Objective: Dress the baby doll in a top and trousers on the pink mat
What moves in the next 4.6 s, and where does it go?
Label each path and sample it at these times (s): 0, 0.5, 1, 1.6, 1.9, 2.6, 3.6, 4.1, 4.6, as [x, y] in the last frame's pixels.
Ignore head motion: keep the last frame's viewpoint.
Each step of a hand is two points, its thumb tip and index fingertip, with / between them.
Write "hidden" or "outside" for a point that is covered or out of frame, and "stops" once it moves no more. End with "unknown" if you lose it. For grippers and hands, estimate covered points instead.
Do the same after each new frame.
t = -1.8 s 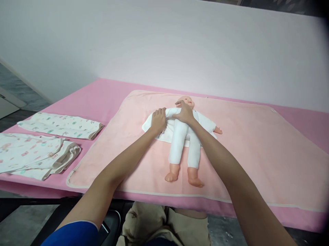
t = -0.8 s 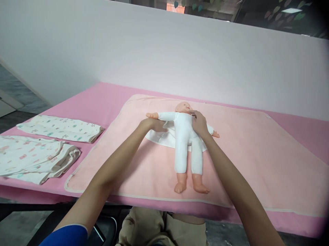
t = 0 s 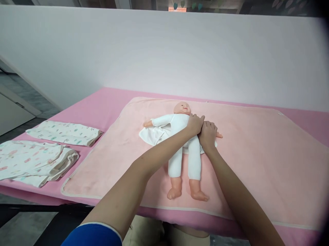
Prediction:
baby doll with white cloth body: [182, 135] [181, 137] [179, 135] [178, 134] [176, 135] [180, 135] [280, 145] [290, 151] [291, 152]
white baby top with green print: [163, 135] [160, 135] [159, 136] [193, 141] [192, 140] [189, 141] stops
left hand: [199, 124]/[201, 120] [196, 126]/[198, 120] [192, 122]/[194, 117] [191, 121]/[190, 116] [185, 119]/[185, 113] [169, 122]/[167, 116] [245, 131]/[235, 127] [253, 139]/[252, 135] [219, 158]/[222, 150]
right hand: [203, 128]/[200, 126] [202, 130]/[200, 121] [204, 129]/[204, 125] [204, 130]/[205, 124] [206, 128]/[206, 127] [208, 130]/[211, 126] unknown

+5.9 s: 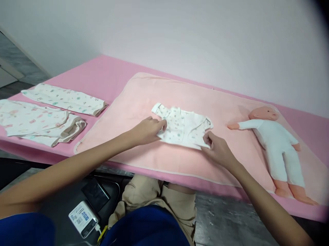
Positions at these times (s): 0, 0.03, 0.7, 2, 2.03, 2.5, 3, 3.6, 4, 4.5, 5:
white baby top with green print: [183, 128] [182, 131] [180, 139] [190, 138] [192, 134] [226, 100] [286, 53] [217, 108] [213, 111] [207, 139] [209, 152]
left hand: [159, 136]/[164, 131] [158, 140]/[162, 135] [156, 114]/[153, 112] [185, 100]/[179, 102] [187, 98]/[180, 100] [227, 47]/[211, 54] outside [216, 68]/[201, 64] [220, 62]/[199, 68] unknown
right hand: [202, 147]/[206, 145] [203, 152]/[207, 149] [213, 129]/[212, 131] [214, 111]/[220, 118] [219, 107]/[225, 115] [279, 78]/[282, 88] outside [271, 83]/[293, 101] [265, 71]/[291, 101] unknown

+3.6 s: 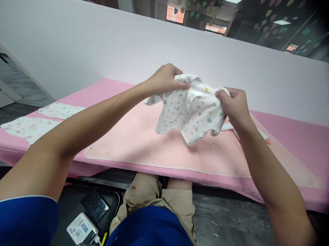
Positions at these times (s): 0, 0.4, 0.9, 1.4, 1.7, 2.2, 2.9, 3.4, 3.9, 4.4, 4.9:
white baby top with green print: [191, 111] [187, 112] [178, 122] [177, 124] [175, 125] [180, 122] [183, 126] [186, 124] [179, 129] [187, 126] [175, 128]
left hand: [186, 89]/[178, 87] [187, 86]/[176, 89] [203, 71]/[184, 90] [219, 69]/[194, 92] [211, 84]/[188, 92] [220, 96]/[194, 97] [206, 99]/[189, 96] [208, 84]/[197, 85] [179, 127]/[177, 117] [180, 125]/[183, 123] [172, 127]/[174, 123]
right hand: [217, 95]/[228, 104] [208, 90]/[222, 103] [197, 84]/[200, 105] [197, 87]/[194, 96] [181, 118]/[187, 99] [183, 129]/[187, 100] [174, 141]/[173, 122] [181, 121]/[188, 104] [177, 116]/[193, 86] [189, 127]/[187, 114] [186, 128]/[182, 123]

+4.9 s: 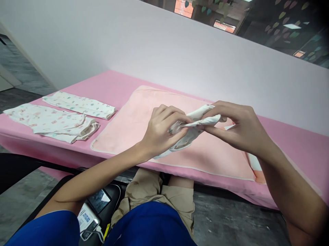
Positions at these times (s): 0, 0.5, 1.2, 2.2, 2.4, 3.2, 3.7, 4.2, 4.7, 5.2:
white baby top with green print: [191, 127] [182, 131] [179, 128] [181, 131] [187, 123] [171, 98] [124, 98] [66, 103] [77, 104] [71, 100]
white baby top with pink print: [58, 123] [58, 123] [58, 123] [58, 123] [58, 123] [58, 123] [58, 123] [58, 123] [58, 123] [92, 114]
left hand: [187, 126]/[189, 121] [192, 146]/[194, 133] [187, 141]/[192, 123] unknown
right hand: [203, 127]/[200, 123] [193, 128]/[191, 125] [194, 129]/[195, 127] [194, 116]/[198, 113] [204, 110]/[204, 102] [183, 91]/[193, 49] [122, 103]/[124, 106] [105, 96]/[108, 93] [155, 139]/[153, 138] unknown

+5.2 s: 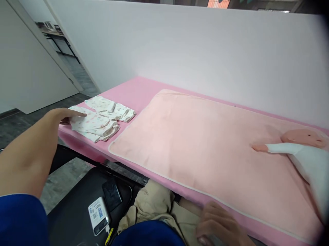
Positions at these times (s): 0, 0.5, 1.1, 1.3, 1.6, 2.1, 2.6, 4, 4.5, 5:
white baby top with pink print: [93, 124] hidden [246, 204] [228, 209] [220, 204] [202, 148] [198, 139] [194, 131] stops
left hand: [94, 110]/[76, 105] [126, 77]/[110, 74] outside/[308, 208] [285, 235]/[270, 211] [225, 174]/[227, 183] [180, 125]/[174, 123] [170, 109]/[168, 108] [163, 104]/[160, 102] [160, 105]/[158, 106] [199, 124]/[190, 125]

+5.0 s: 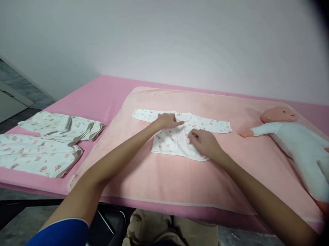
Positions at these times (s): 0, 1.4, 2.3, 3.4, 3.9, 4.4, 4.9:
left hand: [184, 124]/[174, 126] [180, 124]/[177, 124] [157, 117]/[161, 113] [152, 157]/[150, 156] [190, 125]/[183, 125] [184, 121]/[180, 121] [187, 123]/[182, 122]
right hand: [191, 136]/[191, 141] [174, 151]/[179, 158] [151, 139]/[147, 139] [198, 165]/[198, 159] [187, 156]/[193, 157] [195, 151]/[199, 149] [189, 156]/[193, 155]

